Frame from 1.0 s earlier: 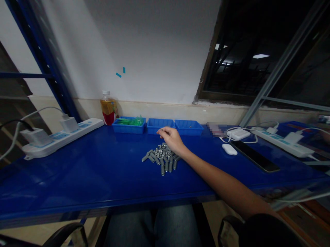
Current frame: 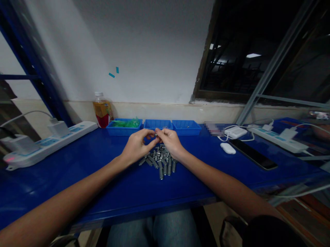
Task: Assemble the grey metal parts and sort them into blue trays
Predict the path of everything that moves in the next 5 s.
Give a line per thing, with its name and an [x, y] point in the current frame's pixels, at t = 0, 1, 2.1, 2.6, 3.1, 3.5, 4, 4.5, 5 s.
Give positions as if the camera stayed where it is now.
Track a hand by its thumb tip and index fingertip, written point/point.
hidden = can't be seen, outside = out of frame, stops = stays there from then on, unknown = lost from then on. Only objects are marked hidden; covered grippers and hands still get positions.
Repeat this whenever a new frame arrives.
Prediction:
small silver metal part: hidden hidden [153, 136] [153, 139] [154, 138] [154, 138] [180, 125] hidden hidden
left hand: [157, 140]/[156, 135] [156, 148]/[160, 148] [154, 138]/[154, 137] [156, 141]/[154, 133] [154, 143]/[155, 137] [155, 138]/[155, 141] [157, 148]/[158, 150] [154, 138]/[150, 135] [154, 141]/[155, 137]
right hand: [156, 129]/[158, 139] [177, 125]/[175, 126] [156, 139]/[154, 139] [154, 145]/[152, 140] [156, 138]/[155, 140] [156, 139]/[155, 139] [180, 125]/[181, 128] [155, 141]/[153, 138] [156, 139]/[155, 140]

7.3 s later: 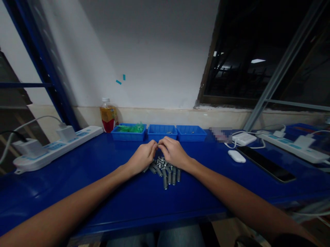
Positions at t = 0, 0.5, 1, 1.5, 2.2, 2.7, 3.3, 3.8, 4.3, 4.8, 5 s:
small silver metal part: [157, 145] [181, 129] hidden hidden hidden hidden hidden hidden hidden hidden hidden
grey metal cylinder: hidden [152, 160] [151, 152] [157, 145] [175, 131] hidden hidden hidden hidden hidden hidden
grey metal cylinder: [146, 169] [146, 169] [146, 169] [146, 169] [148, 158] [159, 150] [157, 147] [156, 146] [158, 147] stops
left hand: [157, 145]/[155, 153] [152, 160]/[152, 158] [151, 152]/[151, 153] [155, 143]/[153, 142] [146, 160]/[147, 160] [159, 151]/[161, 150] [157, 146]/[155, 148] [157, 149]/[158, 146] [156, 151]/[159, 149] [156, 152]/[158, 155] [157, 152]/[158, 155]
right hand: [160, 146]/[158, 148] [182, 130]/[182, 132] [182, 131]/[182, 132] [159, 147]/[156, 145] [176, 133]/[178, 134] [176, 134]/[177, 131] [159, 150]/[158, 146] [160, 146]/[161, 149] [160, 147]/[159, 146] [161, 150]/[158, 149] [160, 149]/[158, 151]

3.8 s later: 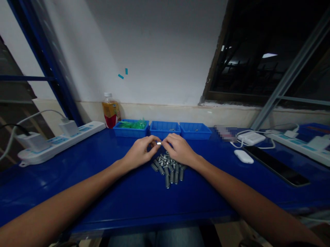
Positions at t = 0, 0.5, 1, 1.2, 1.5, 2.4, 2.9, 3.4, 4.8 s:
left hand: [159, 146]/[160, 143] [159, 148]/[162, 147] [158, 149]/[161, 152] [159, 150]/[160, 152] [158, 147]/[160, 150] [158, 149]/[160, 150] [158, 147]/[160, 149] [158, 149]/[160, 151] [158, 151]/[158, 155]

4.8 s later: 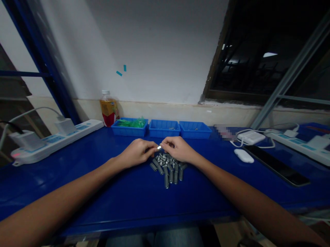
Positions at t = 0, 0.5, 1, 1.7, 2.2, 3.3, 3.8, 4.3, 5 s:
grey metal cylinder: [159, 148] [159, 147] [159, 147] [160, 143] [159, 146] [160, 144] [159, 141] [179, 128] hidden
left hand: [157, 150]/[157, 154] [157, 149]/[159, 153] [158, 150]/[158, 155] [158, 147]/[157, 154] [160, 148]/[157, 155] [159, 147]/[161, 147] [158, 144]/[160, 146] [158, 155]/[158, 157] [152, 153]/[154, 155]
right hand: [161, 145]/[162, 150] [161, 146]/[161, 150] [161, 146]/[161, 150] [161, 146]/[160, 145] [162, 144]/[163, 150] [162, 139]/[164, 149] [161, 141]/[160, 142] [179, 130]/[178, 129] [176, 131]/[175, 129]

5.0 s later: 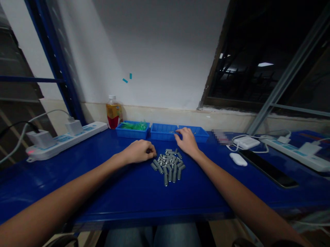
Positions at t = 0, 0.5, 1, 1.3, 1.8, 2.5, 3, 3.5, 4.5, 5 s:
small silver metal part: hidden [155, 153] [159, 146] [158, 146] [159, 145] [159, 144] [159, 143] [159, 143] [159, 142] [192, 128]
left hand: [154, 154]/[155, 156] [152, 155]/[153, 154] [157, 147]/[158, 149] [156, 148]/[157, 150] [157, 147]/[158, 149] [158, 146]/[159, 147] [158, 146]/[160, 146] [159, 145]/[158, 149] [159, 144]/[158, 150] [160, 154]/[162, 155]
right hand: [176, 135]/[175, 133] [160, 149]/[160, 148] [161, 148]/[161, 148] [160, 149]/[160, 149] [160, 148]/[160, 148] [161, 146]/[159, 144] [161, 143]/[160, 146] [162, 145]/[160, 145] [162, 145]/[159, 144] [193, 129]/[192, 129]

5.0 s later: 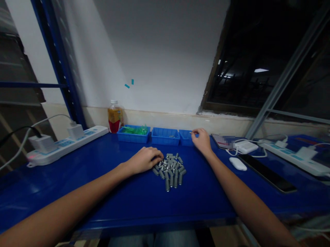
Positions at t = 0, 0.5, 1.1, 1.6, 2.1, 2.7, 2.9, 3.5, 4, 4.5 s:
small silver metal part: hidden [158, 159] [158, 146] [160, 149] [160, 151] [160, 154] [158, 151] [159, 149] [161, 147] [161, 146]
left hand: [161, 159]/[163, 160] [157, 159]/[158, 161] [155, 146]/[157, 147] [158, 148]/[159, 149] [152, 162]/[156, 163] [153, 160]/[158, 159] [157, 153]/[157, 148] [158, 150]/[156, 145] [162, 150]/[162, 148] [161, 145]/[162, 151]
right hand: [193, 133]/[192, 133] [197, 133]/[196, 133] [159, 153]/[160, 146] [160, 152]/[159, 152] [163, 151]/[162, 152] [162, 154]/[160, 155] [160, 155]/[160, 153] [161, 153]/[159, 151] [162, 147]/[162, 151] [162, 148]/[159, 147]

